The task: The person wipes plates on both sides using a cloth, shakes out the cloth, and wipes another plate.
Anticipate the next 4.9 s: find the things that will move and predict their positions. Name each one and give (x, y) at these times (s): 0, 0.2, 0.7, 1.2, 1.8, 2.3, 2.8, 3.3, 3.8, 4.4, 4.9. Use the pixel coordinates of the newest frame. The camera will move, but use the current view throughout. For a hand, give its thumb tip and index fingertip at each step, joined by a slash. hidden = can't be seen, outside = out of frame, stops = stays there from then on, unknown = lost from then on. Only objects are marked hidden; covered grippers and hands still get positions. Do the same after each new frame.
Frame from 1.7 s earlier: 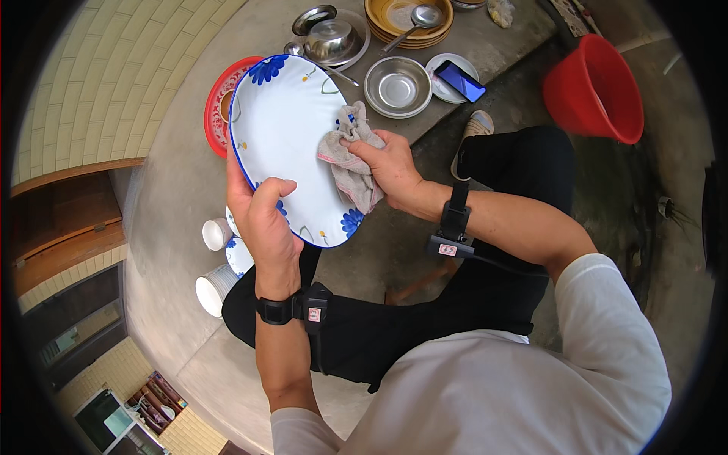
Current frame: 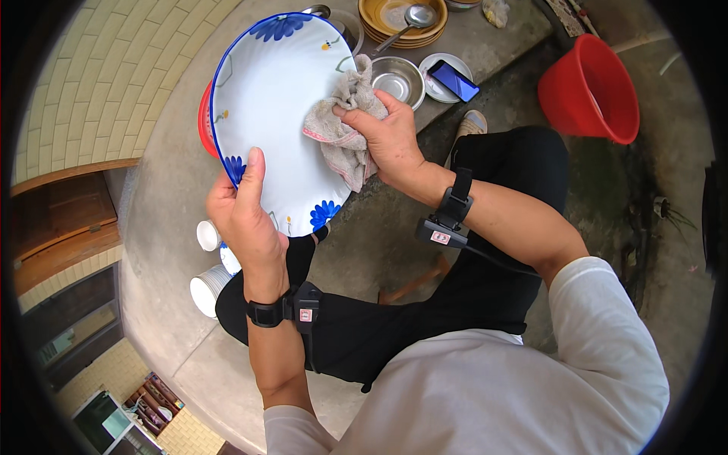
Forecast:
white oval plate with blue flowers: (284, 125) (260, 113) (307, 153) (266, 124) (308, 124) (312, 146) (284, 130) (314, 147) (319, 144) (319, 154) (343, 161)
grey cloth with pink edging: (346, 127) (330, 175) (357, 107) (338, 170) (392, 66) (378, 80) (352, 192) (355, 62) (319, 183) (314, 185) (366, 54)
left hand: (251, 151)/(262, 144) (231, 141)/(241, 131) (261, 152)/(274, 141) (236, 144)/(241, 131) (240, 171)/(250, 146) (272, 159)/(290, 145) (241, 150)/(260, 132) (267, 155)/(289, 140) (267, 154)/(289, 140) (279, 161)/(287, 140) (293, 153)/(316, 137)
right hand: (338, 109)/(338, 95) (324, 148)/(324, 145) (335, 87)/(340, 69) (332, 148)/(328, 146) (386, 59)/(378, 35) (368, 64)/(367, 45) (342, 166)/(341, 159) (356, 87)/(362, 44) (348, 198)/(312, 178) (341, 202)/(315, 178) (380, 42)/(376, 11)

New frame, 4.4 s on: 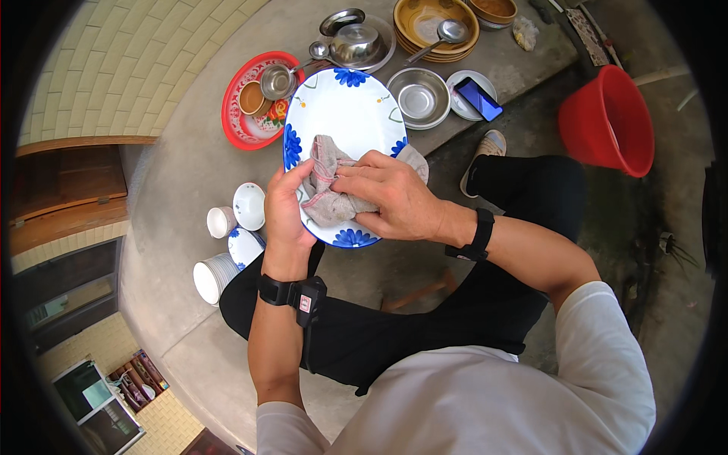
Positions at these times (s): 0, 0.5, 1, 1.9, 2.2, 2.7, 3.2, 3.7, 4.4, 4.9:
white oval plate with blue flowers: (346, 155) (368, 165) (364, 165) (343, 148) (380, 171) (354, 173) (397, 196) (395, 208) (356, 121) (359, 117)
grey cloth with pink edging: (339, 184) (406, 64) (356, 136) (350, 225) (383, 105) (348, 229) (404, 115) (385, 137) (413, 167) (443, 104)
left hand: (306, 157)/(316, 137) (321, 150)/(344, 138) (325, 149)/(338, 132) (294, 146)/(308, 133) (331, 159)/(343, 144) (291, 151)/(322, 152) (382, 197)/(382, 162) (375, 209)/(380, 160) (352, 179)/(331, 114) (372, 181)/(331, 103)
right hand: (363, 204)/(340, 178) (422, 54)/(420, 23) (368, 158)/(354, 102) (364, 224)/(342, 208) (382, 113)/(383, 90) (357, 229)/(338, 209) (404, 112)/(403, 94) (394, 137)/(377, 115) (401, 136)/(382, 145) (433, 86)/(428, 69)

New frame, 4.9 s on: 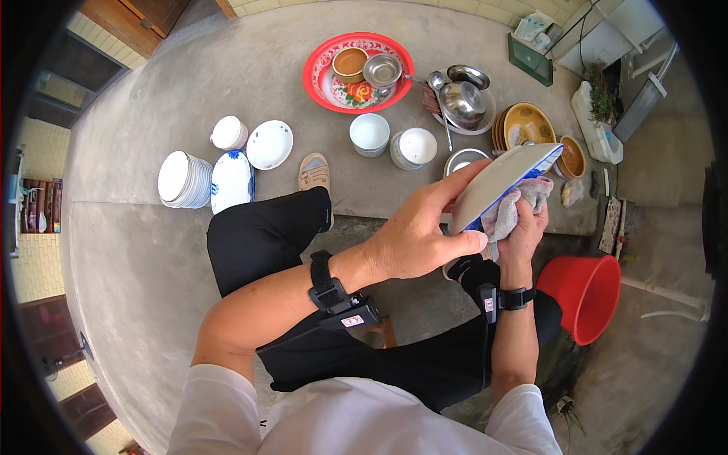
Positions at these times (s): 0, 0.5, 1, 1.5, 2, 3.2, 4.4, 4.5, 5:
white oval plate with blue flowers: (504, 188) (446, 238) (447, 253) (496, 199) (523, 160) (495, 202) (435, 171) (434, 175) (437, 179)
grey cloth with pink edging: (512, 208) (514, 207) (490, 222) (544, 210) hidden (552, 204) (437, 183) (403, 212) (415, 195)
left hand: (480, 235)/(486, 157) (436, 232)/(452, 210) (449, 229)/(446, 225) (477, 209)/(478, 189) (492, 186)/(492, 143) (470, 198)/(467, 187) (400, 105)/(428, 125) (398, 107)/(430, 129) (420, 133)/(432, 139)
right hand: (517, 193)/(522, 179) (506, 218)/(516, 194) (484, 224)/(496, 204) (551, 198)/(546, 186) (485, 195)/(463, 178) (560, 191)/(555, 181) (439, 215)/(456, 170) (414, 236)/(417, 198) (425, 220)/(430, 195)

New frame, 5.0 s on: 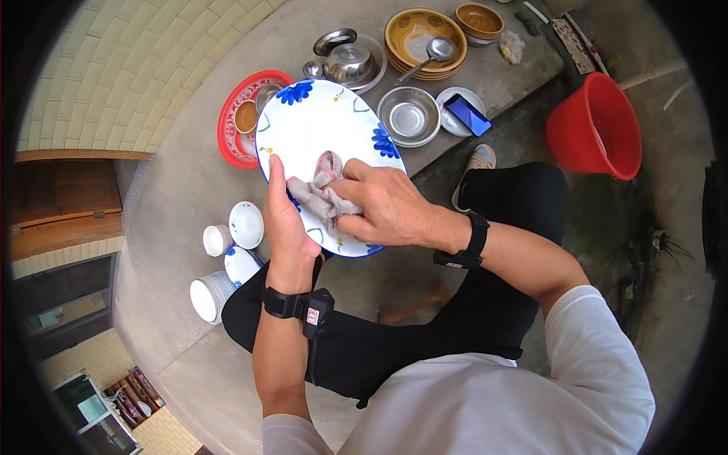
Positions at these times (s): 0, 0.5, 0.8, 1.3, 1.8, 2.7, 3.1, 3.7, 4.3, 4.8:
white oval plate with blue flowers: (331, 166) (358, 182) (335, 176) (343, 187) (352, 190) (347, 186) (330, 176) (312, 166) (372, 192) (353, 177)
grey cloth with pink edging: (325, 193) (343, 120) (319, 208) (359, 113) (328, 157) (333, 188) (325, 212) (331, 243) (409, 145) (703, 228)
left hand: (276, 154)/(304, 140) (298, 153)/(325, 139) (268, 154)/(301, 143) (251, 164)/(304, 143) (306, 161)/(327, 154) (295, 167)/(325, 154) (275, 162)/(311, 149) (255, 160)/(289, 144) (321, 163)/(351, 155) (291, 154)/(320, 139)
right hand: (350, 205)/(339, 182) (350, 133)/(351, 108) (343, 219)/(325, 203) (366, 141)/(361, 104) (342, 179)/(332, 144) (360, 215)/(330, 174) (353, 224)/(323, 197) (361, 244)/(332, 223) (446, 111)/(413, 104) unknown

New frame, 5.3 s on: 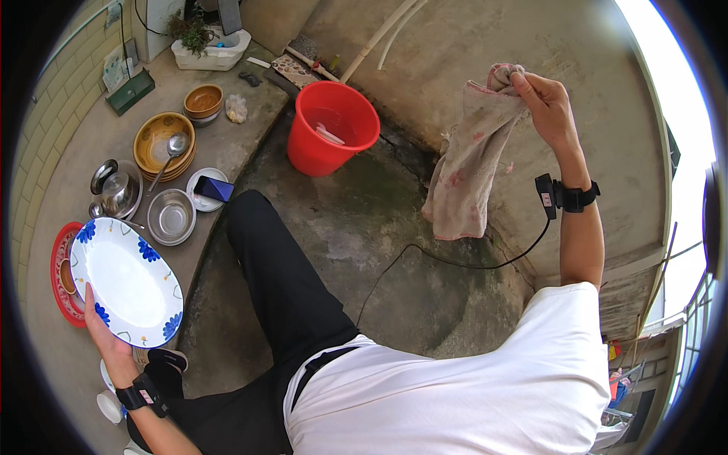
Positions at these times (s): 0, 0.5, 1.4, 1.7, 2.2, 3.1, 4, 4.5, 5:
white oval plate with blue flowers: (126, 282) (121, 281) (121, 284) (119, 283) (116, 289) (118, 285) (126, 289) (134, 284) (150, 279)
grey cloth with pink edging: (472, 157) (473, 129) (466, 150) (496, 152) (489, 180) (487, 200) (465, 197) (460, 118) (280, 153)
left hand: (88, 279)/(102, 266) (83, 281)/(96, 269) (84, 282)/(96, 273) (84, 283)/(94, 274) (84, 284)/(94, 280) (86, 284)/(98, 280) (91, 284)/(104, 276) (92, 273)/(109, 260) (102, 275)/(116, 252)
right hand: (512, 71)/(512, 87) (521, 82)/(517, 107) (518, 131)/(513, 128) (531, 137)/(527, 129) (552, 146)/(549, 143) (543, 156)/(541, 151) (517, 165)/(514, 160) (599, 56)/(583, 29) unknown

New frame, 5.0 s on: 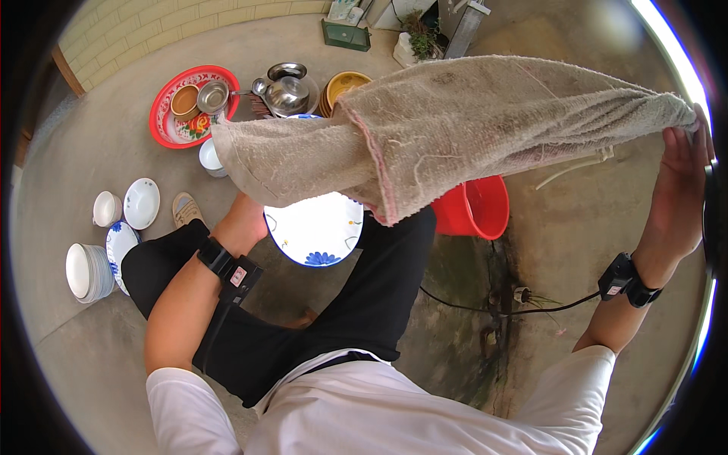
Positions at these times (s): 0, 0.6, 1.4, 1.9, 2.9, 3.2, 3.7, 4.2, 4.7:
white oval plate with blue flowers: (313, 199) (313, 189) (312, 198) (302, 180) (296, 191) (297, 200) (293, 203) (282, 189) (266, 175)
grey cloth with pink edging: (533, 246) (343, 133) (335, 202) (293, 220) (283, 231) (301, 163) (288, 172) (290, 171) (268, 205)
left hand: (275, 153)/(297, 150) (288, 153)/(312, 152) (292, 162)/(312, 164) (273, 138)/(301, 148) (270, 144)/(292, 155) (273, 150)/(291, 165) (267, 153)/(288, 164) (254, 148)/(273, 160) (238, 144)/(254, 146)

